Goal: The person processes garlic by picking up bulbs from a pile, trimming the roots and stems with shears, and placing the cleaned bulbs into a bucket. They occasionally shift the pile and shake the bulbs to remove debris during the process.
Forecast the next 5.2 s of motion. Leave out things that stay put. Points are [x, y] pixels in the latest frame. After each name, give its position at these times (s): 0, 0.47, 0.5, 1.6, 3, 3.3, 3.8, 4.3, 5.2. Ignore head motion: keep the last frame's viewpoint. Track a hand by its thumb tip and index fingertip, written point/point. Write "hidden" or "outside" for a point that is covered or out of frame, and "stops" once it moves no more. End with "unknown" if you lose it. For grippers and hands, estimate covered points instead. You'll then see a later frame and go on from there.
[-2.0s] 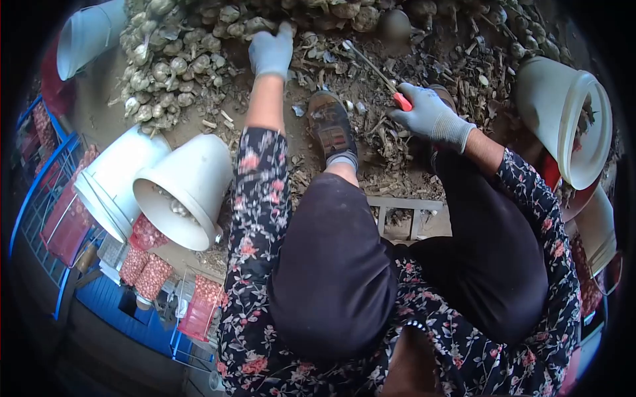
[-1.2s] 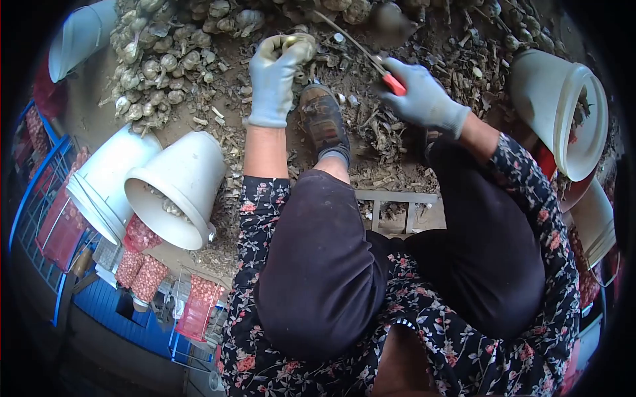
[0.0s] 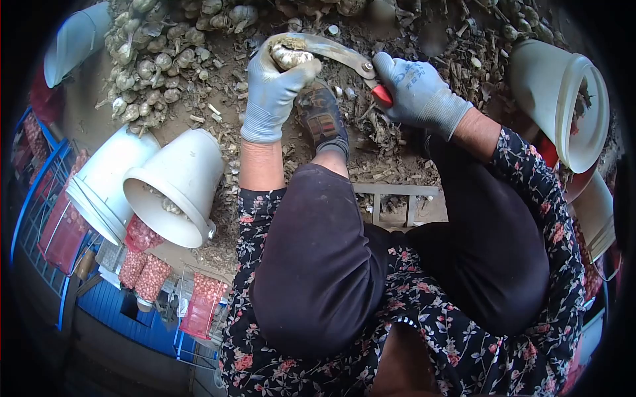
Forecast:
red-handled metal shears: [367, 68] [361, 73] [363, 74] [376, 75] [359, 69] [384, 67] [376, 58] [355, 76] [382, 53]
garlic bulb: [291, 56] [307, 68] [297, 72] hidden hidden hidden hidden hidden hidden
white garlic bulb: hidden hidden hidden [256, 61] [284, 51] [291, 58] [281, 50] [296, 52] [292, 41]
left hand: [316, 64]/[304, 41] [319, 75]/[315, 56] [304, 81]/[294, 61] [254, 68]/[241, 53] [314, 65]/[276, 34] [319, 73]/[292, 38] [313, 58]/[280, 36] [317, 65]/[280, 32] [297, 2]/[294, 5]
right hand: [379, 94]/[383, 69] [369, 92]/[377, 75] [369, 91]/[378, 76] [382, 98]/[391, 82] [374, 93]/[375, 68] [390, 88]/[399, 74] [377, 87]/[386, 74] [352, 105]/[354, 108] [374, 78]/[388, 59]

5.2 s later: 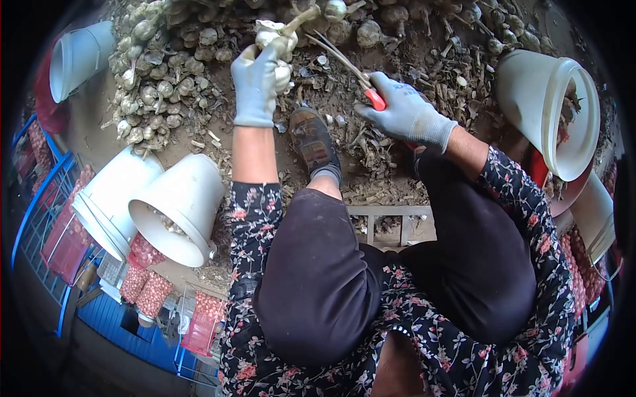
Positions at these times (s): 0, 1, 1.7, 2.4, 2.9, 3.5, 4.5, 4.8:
red-handled metal shears: [365, 83] [355, 88] [351, 94] [379, 103] [388, 93] [371, 77] [374, 97] [371, 101]
large garlic bulb: [276, 39] [273, 80] [287, 85] hidden hidden hidden hidden hidden
purplish garlic bulb: hidden hidden hidden hidden [312, 14] [299, 57] [309, 86] [311, 85]
left hand: [284, 39]/[282, 40] [286, 96]/[260, 58] [308, 101]/[285, 71] [150, 237]/[144, 240] [317, 38]/[310, 8] [316, 76]/[303, 45] [335, 105]/[319, 77] [334, 99]/[321, 70]
right hand: [357, 109]/[371, 88] [361, 111]/[365, 78] [364, 119]/[359, 81] [385, 122]/[394, 110] [387, 115]/[397, 104] [376, 98]/[387, 71] [383, 117]/[387, 91] [382, 122]/[389, 103]

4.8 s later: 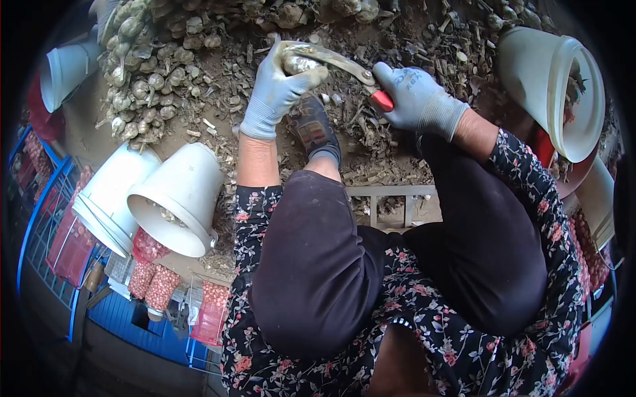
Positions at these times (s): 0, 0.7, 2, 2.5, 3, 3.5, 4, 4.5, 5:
red-handled metal shears: [367, 76] [352, 89] [349, 43] [350, 62] [360, 31] [323, 31] [337, 68] [352, 69] [334, 94]
purplish garlic bulb: [301, 63] [283, 70] [294, 83] [283, 80] hidden hidden hidden hidden hidden
large brownish garlic bulb: hidden [284, 14] [258, 30] [261, 42] [290, 57] [291, 66] [269, 67] [286, 69] [261, 106]
left hand: [326, 75]/[312, 48] [269, 68]/[274, 45] [287, 55]/[289, 41] [275, 57]/[251, 30] [312, 74]/[281, 41] [308, 83]/[283, 49] [296, 79]/[261, 54] [301, 77]/[273, 57] [274, 118]/[248, 92]
right hand: [379, 98]/[386, 79] [350, 123]/[351, 113] [344, 74]/[364, 75] [346, 93]/[356, 92] [337, 64]/[350, 56] [317, 68]/[330, 64] [349, 87]/[351, 56] [365, 87]/[369, 70] [345, 111]/[345, 95]

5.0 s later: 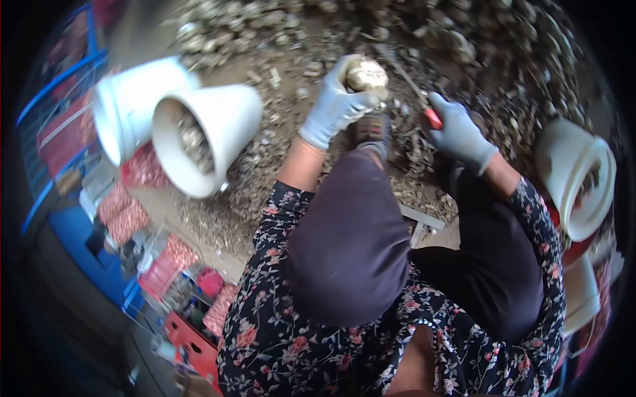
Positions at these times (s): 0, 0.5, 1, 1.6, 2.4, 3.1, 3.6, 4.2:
red-handled metal shears: [423, 101] [421, 108] [414, 72] [372, 41] [370, 51] [396, 54] [373, 32] [408, 52]
garlic bulb: hidden hidden [253, 12] [312, 21] [326, 31] hidden hidden hidden
dusty garlic bulb: hidden hidden hidden hidden hidden [283, 6] [311, 12] [317, 22]
left hand: [378, 91]/[360, 60] [187, 87]/[178, 81] [263, 13]/[250, 4] [325, 34]/[307, 9] [321, 23]/[329, 23] [294, 13]/outside [327, 26]/[311, 1] [328, 37]/[326, 14]
right hand: [426, 119]/[431, 107] [421, 122]/[430, 115] [415, 88]/[423, 77] [376, 55]/[389, 39] [361, 74]/[375, 76] [394, 72]/[405, 67] [380, 49]/[388, 27] [407, 67]/[418, 62]

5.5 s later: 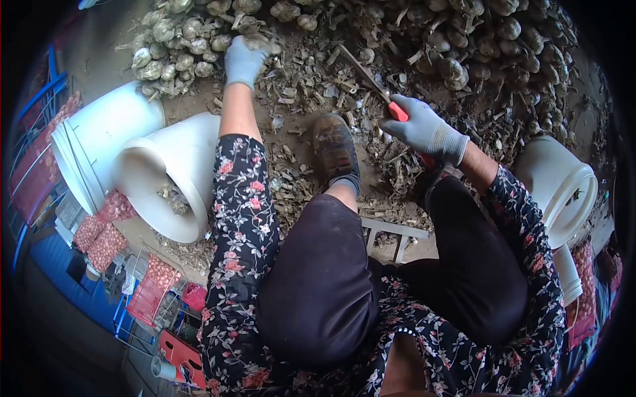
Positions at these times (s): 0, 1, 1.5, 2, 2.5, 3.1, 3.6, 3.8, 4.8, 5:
red-handled metal shears: [386, 98] [407, 113] [378, 112] [391, 95] [378, 87] [383, 105] [375, 103] [379, 105] [389, 125] [374, 128]
garlic bulb: [255, 44] [308, 62] [320, 86] hidden hidden [314, 99] [327, 107] [329, 109] hidden hidden
small garlic bulb: hidden hidden hidden [235, 39] [290, 42] [303, 67] [319, 71] [321, 73] [288, 87] [303, 91]
left hand: [272, 45]/[247, 42] [309, 75]/[315, 49] [312, 68]/[325, 67] [250, 38]/[244, 44] [310, 52]/[287, 30] [313, 80]/[309, 58] [323, 99]/[322, 68] [326, 99]/[323, 70] [303, 88]/[282, 85] [321, 94]/[300, 90]
right hand: [383, 124]/[394, 117] [398, 135]/[406, 132] [371, 143]/[374, 111] [382, 118]/[392, 125] [383, 108]/[394, 92] [377, 132]/[390, 117] [377, 134]/[386, 94] [381, 134]/[389, 94] [393, 149]/[402, 134] [376, 153]/[387, 132]

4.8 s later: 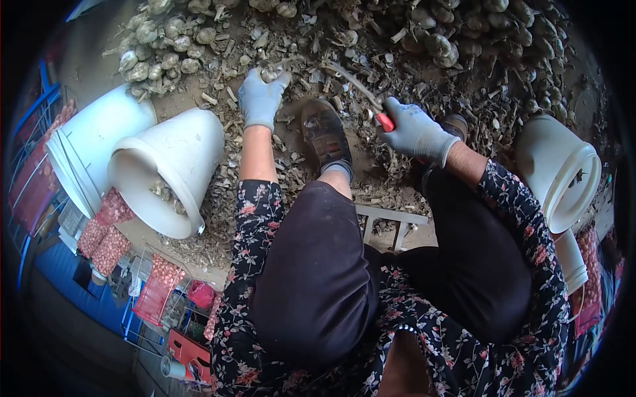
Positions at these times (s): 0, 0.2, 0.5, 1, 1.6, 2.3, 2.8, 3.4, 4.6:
red-handled metal shears: [377, 106] [361, 109] [352, 99] [378, 92] [364, 67] [350, 81] [374, 86] [368, 94] [382, 82]
small garlic bulb: [271, 75] [285, 78] [296, 80] hidden hidden hidden hidden hidden hidden
small brownish garlic bulb: hidden hidden hidden hidden [251, 47] [292, 59] [300, 66] [306, 72] hidden
left hand: [287, 75]/[266, 74] [303, 79]/[282, 78] [307, 86]/[291, 80] [162, 115]/[151, 105] [259, 50]/[244, 42] [307, 66]/[286, 50] [321, 82]/[311, 48] [324, 92]/[315, 53] [157, 127]/[140, 125]
right hand: [381, 131]/[391, 115] [363, 135]/[375, 114] [355, 125]/[365, 108] [373, 118]/[385, 114] [366, 91]/[378, 80] [357, 105]/[365, 90] [382, 111]/[392, 89] [377, 117]/[387, 94] [383, 99]/[396, 90]

